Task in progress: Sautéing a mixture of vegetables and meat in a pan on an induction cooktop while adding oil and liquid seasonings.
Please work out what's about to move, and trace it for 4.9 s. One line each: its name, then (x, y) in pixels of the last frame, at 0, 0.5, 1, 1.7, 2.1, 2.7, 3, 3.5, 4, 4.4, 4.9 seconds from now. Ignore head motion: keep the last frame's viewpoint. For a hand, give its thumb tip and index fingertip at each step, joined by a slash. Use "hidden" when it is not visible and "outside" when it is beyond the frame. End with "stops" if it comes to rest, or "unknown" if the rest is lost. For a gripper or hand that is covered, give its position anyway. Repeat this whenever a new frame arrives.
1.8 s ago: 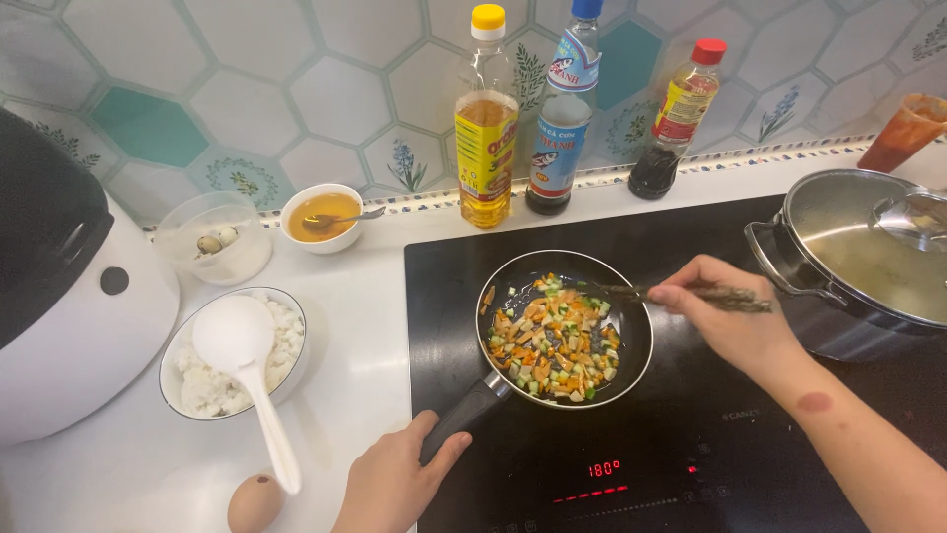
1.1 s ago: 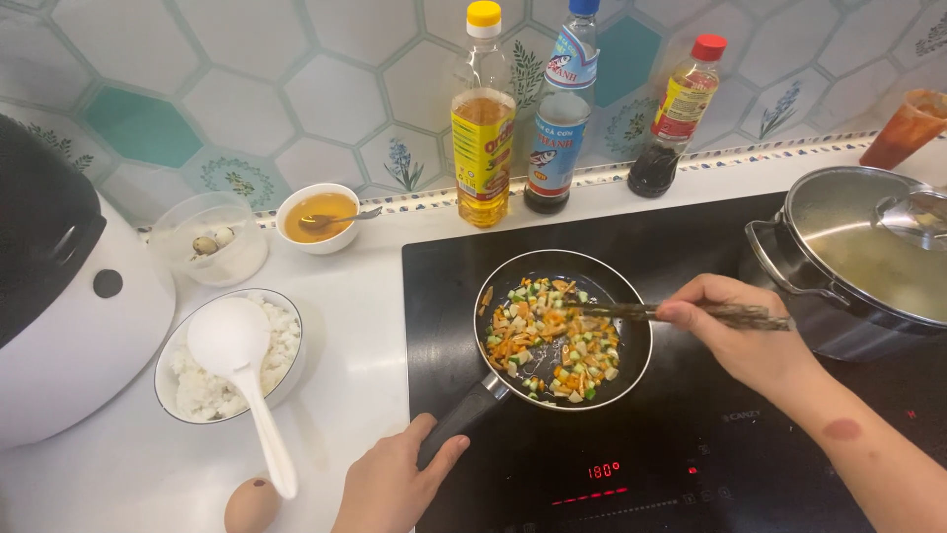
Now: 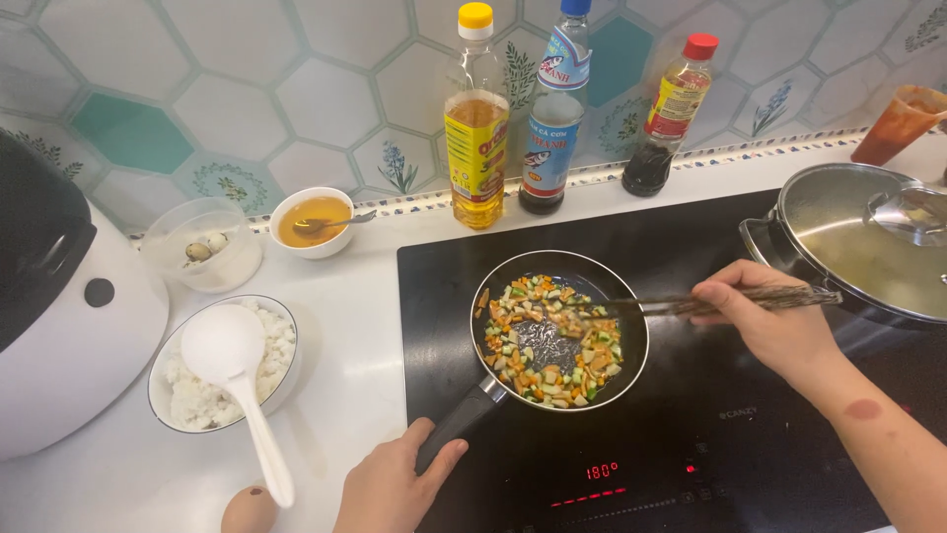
pair of dark chopsticks: (698, 303) (666, 350) (674, 363) (679, 299) (615, 308) (599, 307) (602, 344) (641, 320) (697, 293) (640, 340) (633, 333)
right hand: (708, 286)/(699, 294) (665, 340)/(660, 344) (676, 349)/(670, 359) (675, 289)/(674, 291) (618, 286)/(609, 297) (598, 287)/(590, 295) (596, 336)/(583, 336) (635, 307)/(641, 314) (691, 286)/(699, 287) (638, 324)/(638, 330) (637, 319)/(632, 327)

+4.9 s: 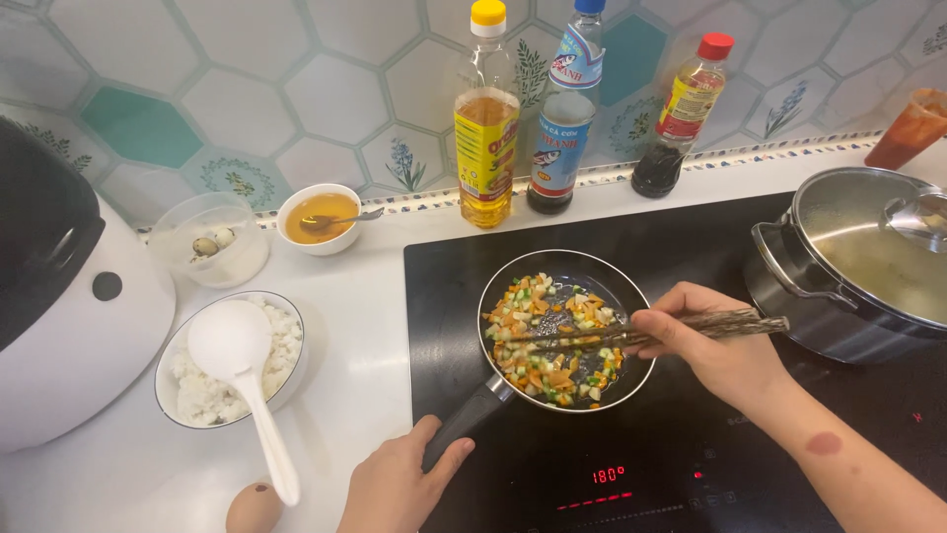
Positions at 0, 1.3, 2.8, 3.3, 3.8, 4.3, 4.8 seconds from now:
pair of dark chopsticks: (644, 333) (672, 345) (640, 337) (621, 330) (679, 322) (714, 303) (644, 336)
left hand: (466, 442)/(440, 432) (467, 442)/(439, 441) (467, 444)/(435, 428) (466, 442)/(435, 427) (468, 443)/(437, 431) (467, 444)/(436, 432) (530, 464)/(510, 441)
right hand: (648, 318)/(642, 326) (666, 321)/(666, 341) (648, 322)/(638, 328) (625, 309)/(614, 320) (677, 317)/(676, 320) (708, 290)/(698, 297) (644, 322)/(636, 330)

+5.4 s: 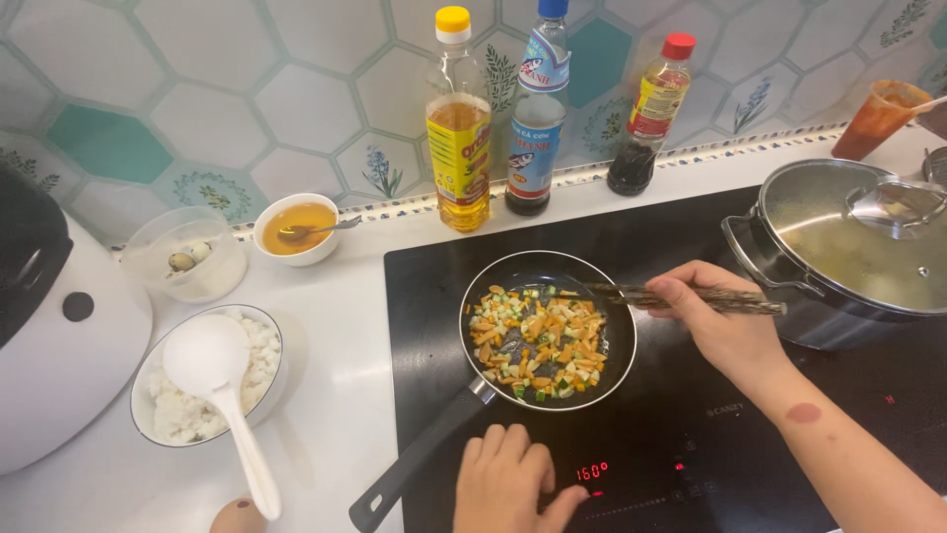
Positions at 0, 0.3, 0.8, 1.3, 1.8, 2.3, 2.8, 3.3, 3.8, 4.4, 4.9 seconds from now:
pair of dark chopsticks: (666, 299) (588, 311) (642, 295) (622, 336) (389, 353) (358, 388) (377, 390) stops
blue-capped fish sauce bottle: (539, 118) (539, 118) (539, 118) (539, 118) (539, 118) (539, 118) (539, 118) (543, 118) (667, 248) (694, 378) (691, 382)
left hand: (577, 505)/(537, 496) (458, 441)/(427, 423) (440, 456)/(409, 438) (440, 460)/(410, 435) (459, 335)/(486, 344) (390, 408)/(383, 390) (436, 327)/(418, 314) (472, 199)/(467, 159) (539, 107)/(586, 24) (565, 304)/(602, 240) (562, 295)/(590, 255)
right hand: (663, 285)/(652, 289) (591, 314)/(588, 315) (656, 284)/(648, 292) (635, 332)/(632, 343) (491, 453)/(489, 421) (587, 320)/(585, 295) (558, 168)/(578, 150) (516, 132)/(555, 93) (646, 303)/(635, 213) (678, 423)/(682, 329) (677, 429)/(663, 338)

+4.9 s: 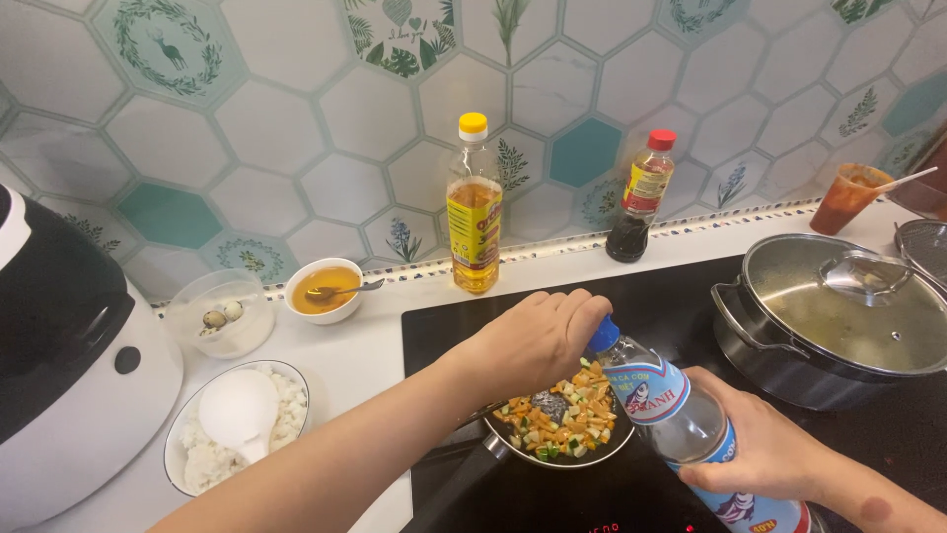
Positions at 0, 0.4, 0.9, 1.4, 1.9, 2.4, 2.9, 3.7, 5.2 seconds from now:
blue-capped fish sauce bottle: (692, 429) (695, 422) (703, 440) (683, 439) (681, 426) (714, 421) (689, 364) (591, 169) (546, 185)
red-capped soy sauce bottle: (642, 198) (642, 198) (642, 198) (642, 198) (642, 198) (642, 198) (642, 198) (642, 198) (616, 237)
left hand: (576, 349)/(600, 316) (580, 335)/(590, 311) (561, 378)/(589, 354) (533, 384)/(543, 384) (538, 381)/(548, 384) (567, 371)/(584, 373) (563, 283)/(574, 257) (564, 148)/(527, 82) (589, 169)/(588, 136)
right hand: (683, 474)/(666, 389) (689, 467)/(675, 385) (715, 483)/(684, 399) (687, 475)/(656, 403) (692, 462)/(670, 404) (743, 454)/(707, 390) (677, 402)/(656, 339) (570, 198)/(593, 145) (580, 243)/(623, 186)

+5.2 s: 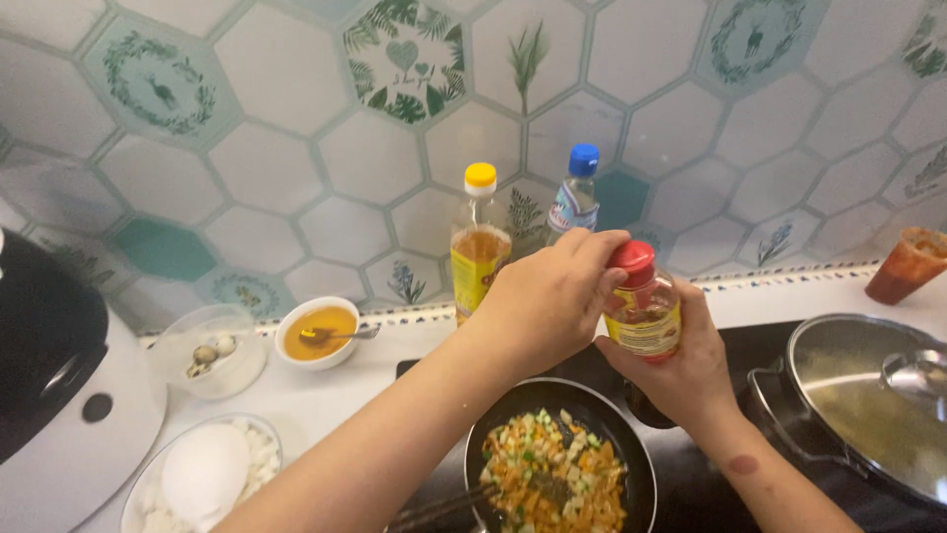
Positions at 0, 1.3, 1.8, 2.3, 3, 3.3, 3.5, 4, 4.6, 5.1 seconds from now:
pair of dark chopsticks: (429, 514) (402, 490) (437, 449) (441, 430) (468, 409) (495, 433) (553, 455) (598, 467) (659, 466) (642, 507)
red-capped soy sauce bottle: (645, 329) (713, 428) (709, 435) (731, 474) (633, 260) (625, 272) stops
left hand: (618, 279)/(619, 238) (409, 511)/(407, 488) (455, 449)/(441, 442) (459, 418)/(449, 422) (479, 399)/(487, 405) (478, 391)/(490, 407) (521, 405)/(538, 420) outside outside outside
right hand: (602, 342)/(659, 283) (673, 489)/(625, 428) (657, 502)/(621, 435) outside/(641, 446) (607, 256)/(661, 228) (617, 313)/(663, 256) (585, 529)/(568, 459) (606, 468)/(607, 464) (666, 466)/(654, 456) (660, 507)/(645, 500)

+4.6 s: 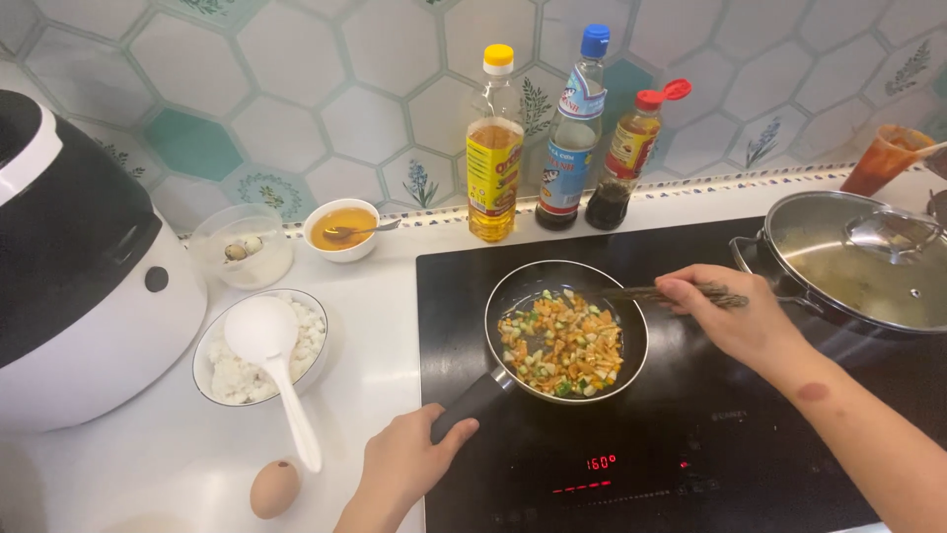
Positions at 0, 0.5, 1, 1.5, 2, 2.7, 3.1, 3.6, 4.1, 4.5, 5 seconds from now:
pair of dark chopsticks: (663, 295) (649, 326) (632, 365) (614, 331) (673, 318) (677, 330) (672, 346) (664, 317) (628, 354) (715, 332) (685, 295)
left hand: (474, 427)/(443, 435) (475, 423)/(442, 436) (473, 422)/(440, 432) (473, 422)/(440, 434) (471, 420)/(438, 430) (470, 422)/(433, 432) (471, 424)/(435, 429) (473, 424)/(438, 432) (479, 423)/(448, 415) (471, 420)/(446, 419) (467, 418)/(433, 421)
right hand: (670, 290)/(659, 288) (665, 319)/(651, 321) (648, 347)/(634, 352) (629, 320)/(626, 324) (682, 318)/(680, 315) (686, 325)/(686, 327) (674, 360)/(675, 355) (666, 319)/(666, 318) (642, 345)/(634, 345) (701, 316)/(702, 329) (690, 286)/(688, 287)

